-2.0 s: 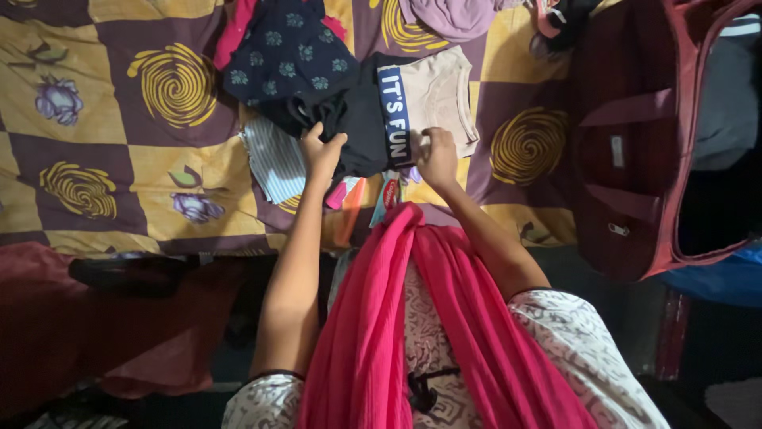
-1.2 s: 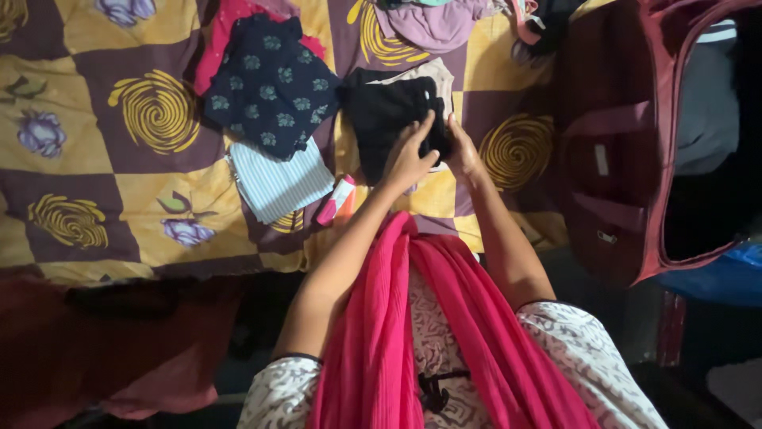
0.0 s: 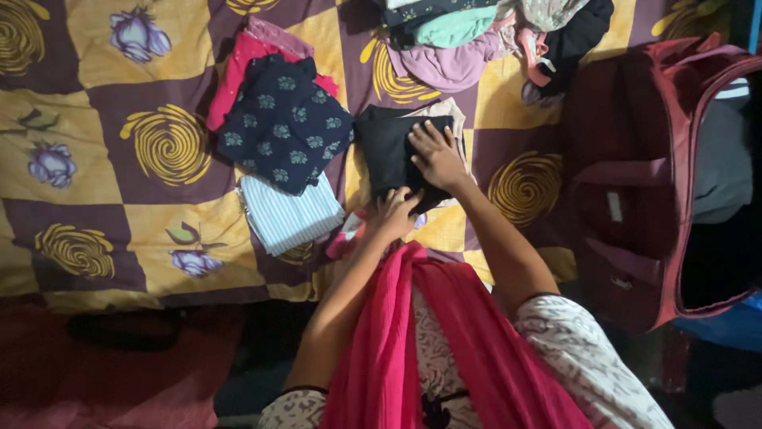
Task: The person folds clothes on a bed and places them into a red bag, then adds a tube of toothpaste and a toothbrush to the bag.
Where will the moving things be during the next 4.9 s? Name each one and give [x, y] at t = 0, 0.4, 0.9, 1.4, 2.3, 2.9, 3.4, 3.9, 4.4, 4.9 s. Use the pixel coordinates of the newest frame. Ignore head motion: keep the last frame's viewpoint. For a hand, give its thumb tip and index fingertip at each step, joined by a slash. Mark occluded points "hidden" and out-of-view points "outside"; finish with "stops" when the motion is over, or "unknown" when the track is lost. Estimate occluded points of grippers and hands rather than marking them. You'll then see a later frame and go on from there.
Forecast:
black folded pants: [400, 153] [409, 150] [408, 152] [440, 162] [685, 205] outside outside outside outside outside
beige printed T-shirt: [443, 113] [443, 113] [447, 123] [512, 140] outside outside outside outside outside outside
left hand: [412, 216]/[421, 191] [407, 197]/[407, 184] [409, 198]/[406, 185] [396, 179]/[389, 165] [597, 216]/[599, 206] outside outside outside outside outside
right hand: [414, 160]/[411, 130] [431, 163]/[474, 143] [431, 174]/[453, 156] [466, 184]/[486, 158] [736, 258]/outside outside outside outside outside outside

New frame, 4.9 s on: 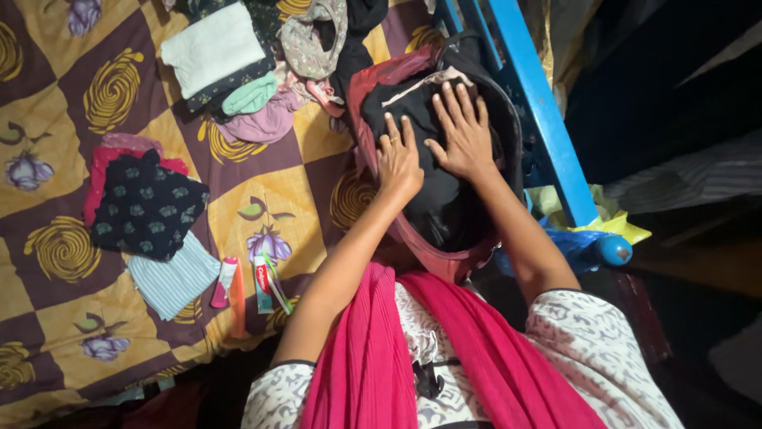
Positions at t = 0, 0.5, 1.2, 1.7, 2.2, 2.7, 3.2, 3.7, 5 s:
black folded pants: [429, 137] [424, 139] [434, 130] [442, 120] [431, 108] [416, 113] [417, 113] [422, 105] [431, 118]
left hand: [417, 170]/[402, 117] [426, 174]/[399, 116] [420, 164]/[387, 108] [416, 142]/[406, 104] [420, 140]/[410, 110] [424, 188]/[413, 126] [401, 161]/[412, 123] [414, 179]/[435, 134] [428, 179]/[436, 141]
right hand: [428, 143]/[441, 95] [425, 125]/[443, 84] [423, 197]/[432, 143] [446, 162]/[422, 140] [433, 168]/[419, 127] [456, 175]/[448, 114] [458, 159]/[468, 108] [487, 162]/[500, 124] [464, 201]/[456, 179]

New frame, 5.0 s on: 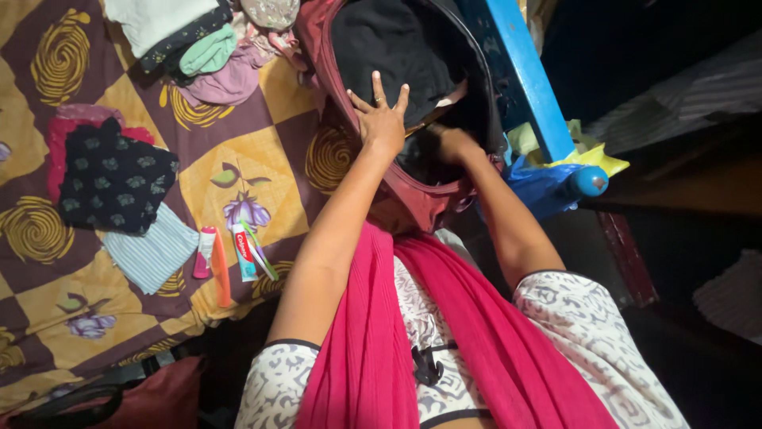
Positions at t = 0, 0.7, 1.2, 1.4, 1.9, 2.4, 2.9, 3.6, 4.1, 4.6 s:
black folded pants: [399, 60] [393, 56] [420, 49] stops
navy floral garment: [117, 176] [117, 176] [117, 176] [117, 176] [117, 176] [117, 176] [117, 176] [102, 220] [108, 220] [73, 322]
left hand: [401, 129]/[405, 85] [406, 136]/[403, 89] [391, 159]/[386, 129] [333, 202]/[320, 180] [252, 288]/[244, 283] [222, 285]/[220, 282] [196, 287]/[197, 284] [158, 310]/[166, 309] [148, 317]/[154, 312] [132, 316]/[142, 308]
right hand: [443, 149]/[433, 127] [437, 143]/[444, 139] [426, 107]/[433, 107] [374, 136]/[378, 133] [286, 242]/[284, 235] [272, 245]/[271, 239] [221, 254]/[215, 245] [144, 273]/[127, 234] [152, 221]/[140, 206] [135, 340]/[98, 322]

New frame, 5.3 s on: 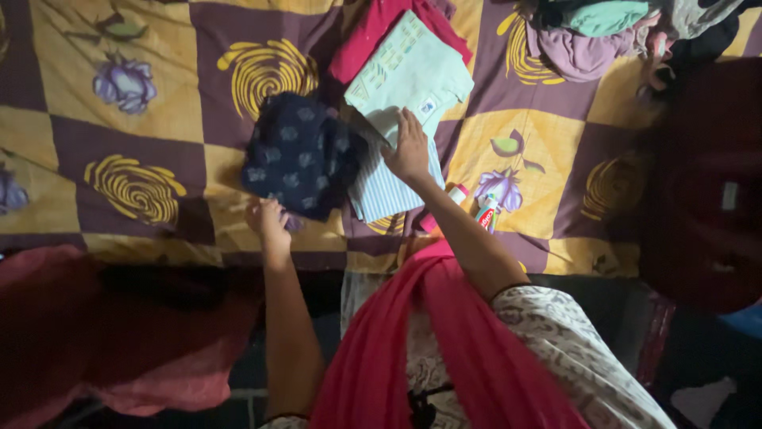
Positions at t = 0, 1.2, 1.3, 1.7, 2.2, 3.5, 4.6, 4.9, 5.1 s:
pale mint folded T-shirt: [408, 81] [417, 89] [423, 98] [530, 179] [579, 184] [584, 171] stops
left hand: [276, 195]/[261, 190] [356, 188]/[348, 174] [362, 188]/[353, 174] [465, 175]/[463, 152] [500, 169]/[523, 165] [491, 135]/[491, 136] [511, 116]/[513, 113] [514, 124]/[515, 119] [513, 124]/[515, 119]
right hand: [381, 142]/[401, 110] [409, 115]/[407, 102] [436, 119]/[431, 106] [557, 194]/[542, 178] [543, 241]/[533, 215] [571, 55]/[621, 9] outside outside outside

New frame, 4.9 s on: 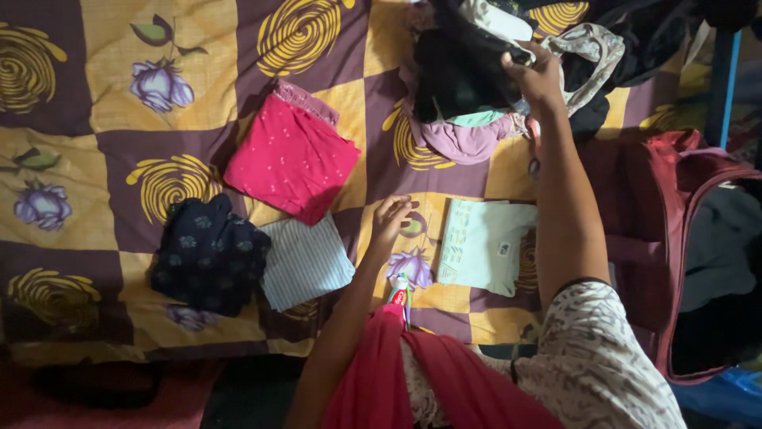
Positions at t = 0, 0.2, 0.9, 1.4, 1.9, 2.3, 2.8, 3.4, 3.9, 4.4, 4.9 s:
white and dark printed folded clothes: [494, 24] [488, 46] [327, 135] [336, 152] stops
dark green pants: [458, 81] [458, 81] [458, 81] [458, 81] [504, 23] [503, 29] [655, 89] [522, 384] [422, 279] [437, 316] [401, 294]
left hand: [408, 205]/[410, 200] [407, 205]/[410, 200] [380, 216]/[376, 209] [393, 205]/[396, 206] [401, 207]/[403, 205] [404, 209]/[406, 208] [406, 195]/[406, 192] [396, 248]/[393, 226] [361, 264]/[352, 257] [375, 251]/[370, 246] [340, 260]/[336, 249]
right hand: [502, 59]/[512, 45] [480, 84]/[491, 48] [345, 197]/[324, 175] [458, 127]/[452, 132] [466, 78]/[465, 88] [463, 83]/[465, 86] [544, 86]/[540, 80] [489, 267]/[478, 255] [442, 260]/[447, 249] [375, 281]/[379, 270] [427, 254]/[448, 247]

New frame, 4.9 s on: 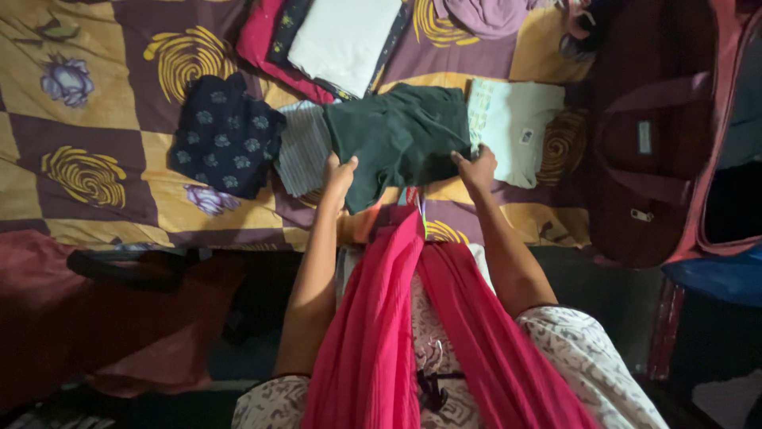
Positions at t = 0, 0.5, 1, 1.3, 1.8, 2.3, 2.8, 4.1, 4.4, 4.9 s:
dark green pants: [396, 139] [423, 119] [422, 123] [423, 116] [423, 129] [416, 122] [374, 140] [365, 140] [316, 139] [326, 136]
left hand: [356, 158]/[352, 148] [372, 123]/[368, 108] [345, 155]/[336, 141] [389, 189]/[397, 165] [393, 184]/[393, 181] [365, 139]/[358, 126] [272, 154]/[268, 142] [290, 139]/[295, 136] [192, 161]/[204, 138] [221, 172]/[236, 151]
right hand: [451, 152]/[474, 144] [489, 135]/[492, 128] [489, 159]/[510, 149] [475, 148]/[487, 127] [479, 141]/[501, 138] [357, 177]/[358, 162] [329, 171]/[308, 179] [325, 184]/[309, 158] [360, 140]/[352, 124] [293, 143]/[290, 134]

